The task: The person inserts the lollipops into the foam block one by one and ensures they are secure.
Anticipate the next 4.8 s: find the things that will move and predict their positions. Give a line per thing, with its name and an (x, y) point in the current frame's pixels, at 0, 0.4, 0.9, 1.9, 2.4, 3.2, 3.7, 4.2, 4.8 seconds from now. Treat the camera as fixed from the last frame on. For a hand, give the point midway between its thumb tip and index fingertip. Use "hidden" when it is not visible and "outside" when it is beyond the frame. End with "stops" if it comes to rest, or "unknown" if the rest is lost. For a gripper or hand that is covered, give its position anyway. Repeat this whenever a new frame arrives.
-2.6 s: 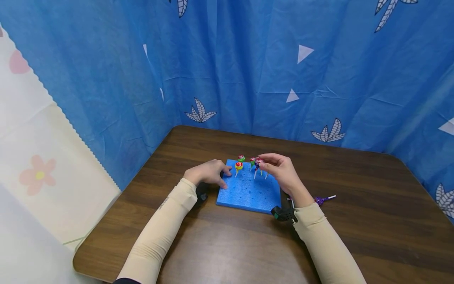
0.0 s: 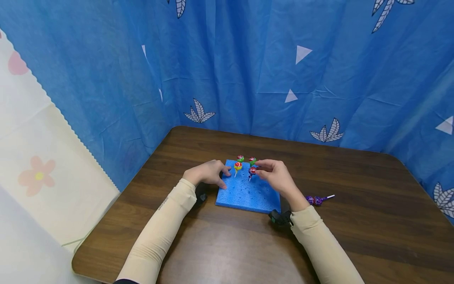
pink lollipop: (289, 190) (289, 190) (289, 190) (289, 190) (288, 190) (289, 176) (286, 170) (280, 168) (271, 163)
right hand: (256, 169) (263, 162) (281, 163) (287, 189) (287, 190) (288, 174) (287, 168) (281, 165) (272, 161)

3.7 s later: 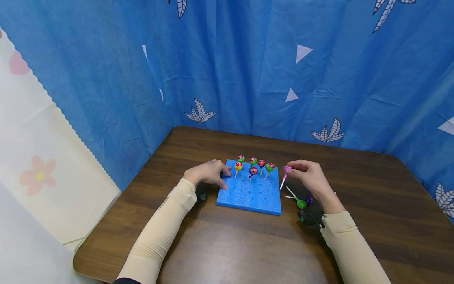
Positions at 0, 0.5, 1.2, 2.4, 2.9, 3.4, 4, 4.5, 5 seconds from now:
pink lollipop: (287, 170) (281, 168) (272, 163) (244, 169) (239, 171) (236, 174) stops
right hand: (287, 168) (282, 165) (273, 161) (243, 170) (237, 172) (234, 175) (232, 177) (233, 177) (236, 175)

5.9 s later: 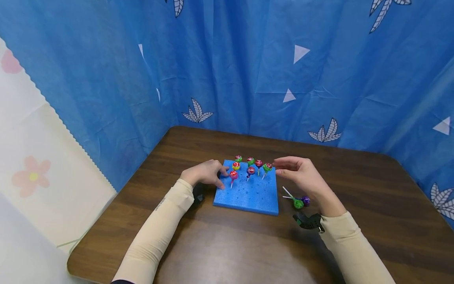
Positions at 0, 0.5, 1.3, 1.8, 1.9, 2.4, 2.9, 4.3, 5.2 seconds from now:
purple lollipop: (306, 201) (306, 201) (305, 199) (305, 198) (305, 196) (306, 185) (298, 177) (265, 171) (261, 173)
right hand: (275, 168) (298, 181) (303, 200) (304, 200) (305, 198) (305, 185) (298, 176) (266, 170) (262, 174)

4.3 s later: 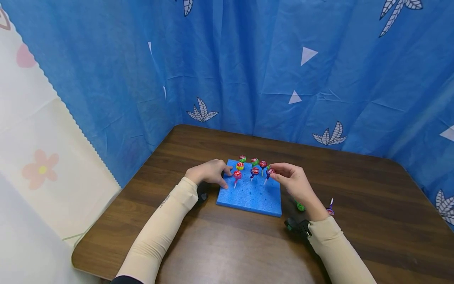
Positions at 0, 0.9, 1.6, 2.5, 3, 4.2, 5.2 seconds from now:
right hand: (271, 171) (266, 175) (265, 177) (282, 177) (301, 191) (300, 207) (300, 200)

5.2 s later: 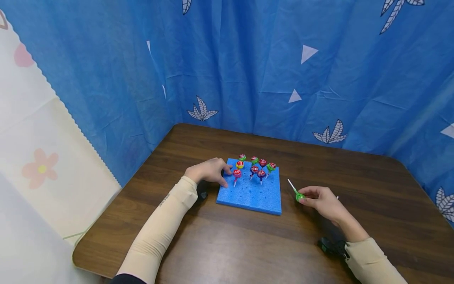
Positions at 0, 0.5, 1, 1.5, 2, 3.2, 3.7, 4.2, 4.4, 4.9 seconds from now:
green lollipop: (299, 196) (300, 191) (299, 186) (295, 179) (291, 173) (280, 170) (279, 170) stops
right hand: (299, 199) (299, 192) (298, 185) (295, 178) (290, 172) (281, 169) (280, 169) (279, 173) stops

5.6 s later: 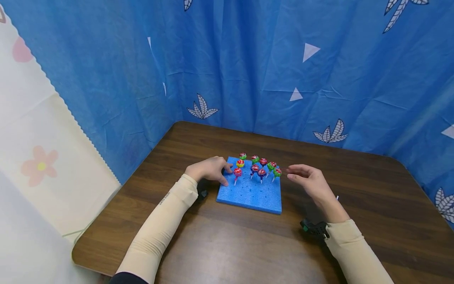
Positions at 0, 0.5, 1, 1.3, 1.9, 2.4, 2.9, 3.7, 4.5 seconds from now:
purple lollipop: (333, 211) (333, 211) (333, 211) (333, 211) (332, 208) (331, 207) (329, 206) (325, 201) (315, 192)
right hand: (289, 172) (302, 183) (322, 195) (327, 203) (330, 208) (333, 209) (329, 209) (324, 203) (316, 193)

